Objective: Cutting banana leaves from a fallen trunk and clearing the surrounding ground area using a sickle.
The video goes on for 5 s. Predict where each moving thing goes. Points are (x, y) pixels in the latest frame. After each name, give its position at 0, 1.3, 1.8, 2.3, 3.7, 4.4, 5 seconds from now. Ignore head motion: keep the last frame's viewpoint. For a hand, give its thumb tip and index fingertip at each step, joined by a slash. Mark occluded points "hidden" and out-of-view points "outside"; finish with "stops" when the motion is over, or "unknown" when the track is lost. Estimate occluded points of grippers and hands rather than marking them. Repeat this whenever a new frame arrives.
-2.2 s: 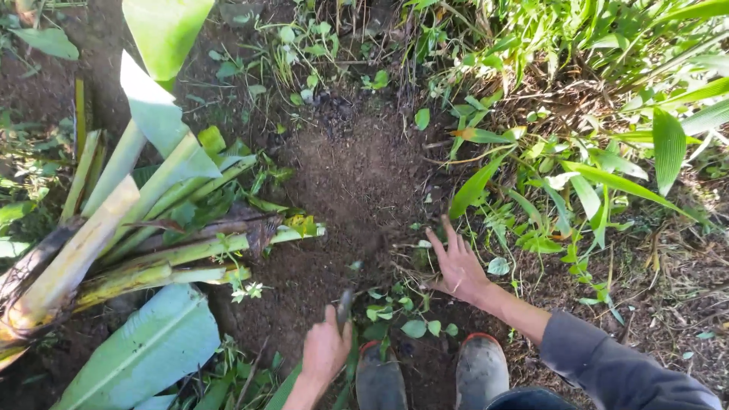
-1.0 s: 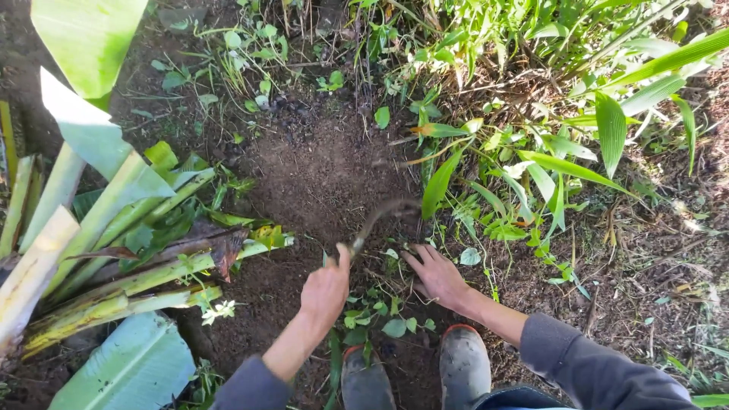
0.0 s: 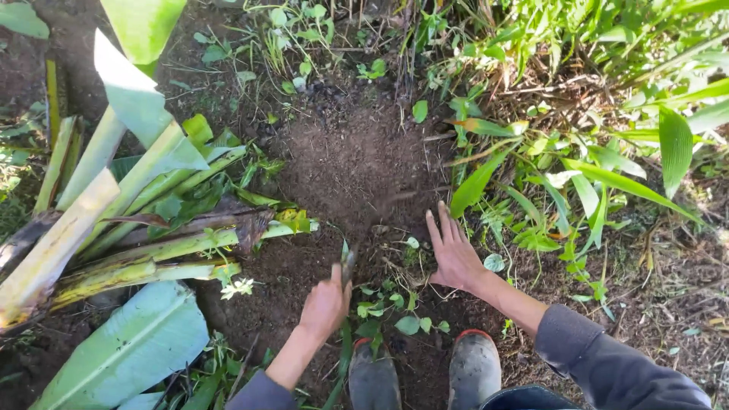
curved sickle with wooden handle: (349, 262) hidden hidden hidden (343, 299) (334, 269) (322, 272)
right hand: (426, 281)/(427, 212) (418, 266)/(401, 234) (448, 259)/(447, 215) (437, 270)/(432, 226) (446, 289)/(426, 243) (444, 286)/(426, 247) (441, 286)/(423, 245)

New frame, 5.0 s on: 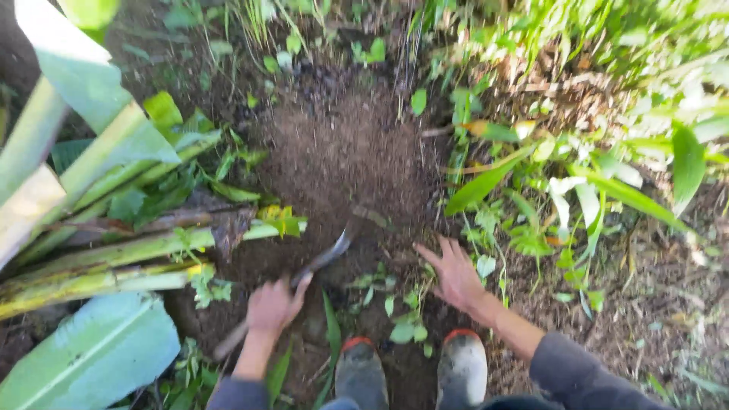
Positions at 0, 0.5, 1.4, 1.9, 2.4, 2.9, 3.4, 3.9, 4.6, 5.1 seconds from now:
curved sickle with wooden handle: (308, 271) (288, 297) (317, 277) (332, 299) (294, 325) (285, 368) (302, 408) (306, 355) (288, 322) (311, 349)
bunch of leafy weeds: (401, 301) (401, 301) (401, 301) (401, 301) (392, 282) (280, 322) outside outside hidden hidden
left hand: (311, 278)/(291, 291) (294, 307)/(282, 317) (327, 298)/(314, 294) (344, 315)/(334, 318) (306, 337)/(300, 343) (300, 371)/(284, 371) outside/(301, 406) (317, 363)/(298, 364) (300, 338)/(291, 342) (323, 372)/(313, 373)
right hand: (432, 285)/(416, 244) (433, 280)/(413, 239) (429, 274)/(406, 221) (441, 283)/(374, 244) (420, 265)/(391, 233) (273, 329)/(273, 285) outside (208, 355)/(194, 329) (399, 279)/(351, 239) (402, 249)/(384, 249)

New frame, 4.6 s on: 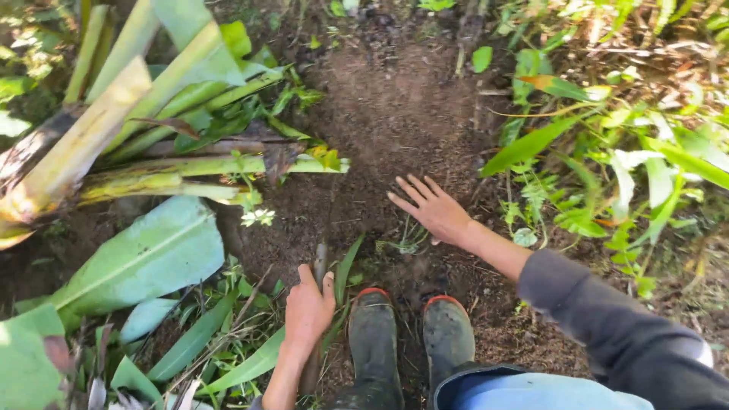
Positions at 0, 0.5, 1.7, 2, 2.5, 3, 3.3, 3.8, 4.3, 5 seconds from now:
curved sickle with wooden handle: (321, 260) (338, 291) (327, 252) (351, 280) (290, 256) (355, 278) (345, 288) (367, 248) (379, 261) (351, 229)
small narrow green leaf: (379, 232) (379, 232) (437, 155) (386, 252) hidden hidden hidden hidden hidden hidden
left hand: (330, 276)/(321, 279) (346, 313)/(337, 313) (333, 263)/(320, 269) (350, 292)/(341, 291) (300, 269)/(289, 275) (358, 294)/(353, 297) (349, 305)/(344, 309) (372, 258)/(371, 272) (385, 271)/(383, 289) (354, 248)/(346, 249)
right hand: (434, 246)/(393, 196) (442, 213)/(424, 211) (432, 186)/(429, 180) (398, 268)/(411, 216) (393, 240)/(386, 234) (421, 206)/(421, 184) (419, 220)/(412, 193) (415, 216)/(422, 187) (411, 224)/(406, 208) (409, 229)/(409, 196)

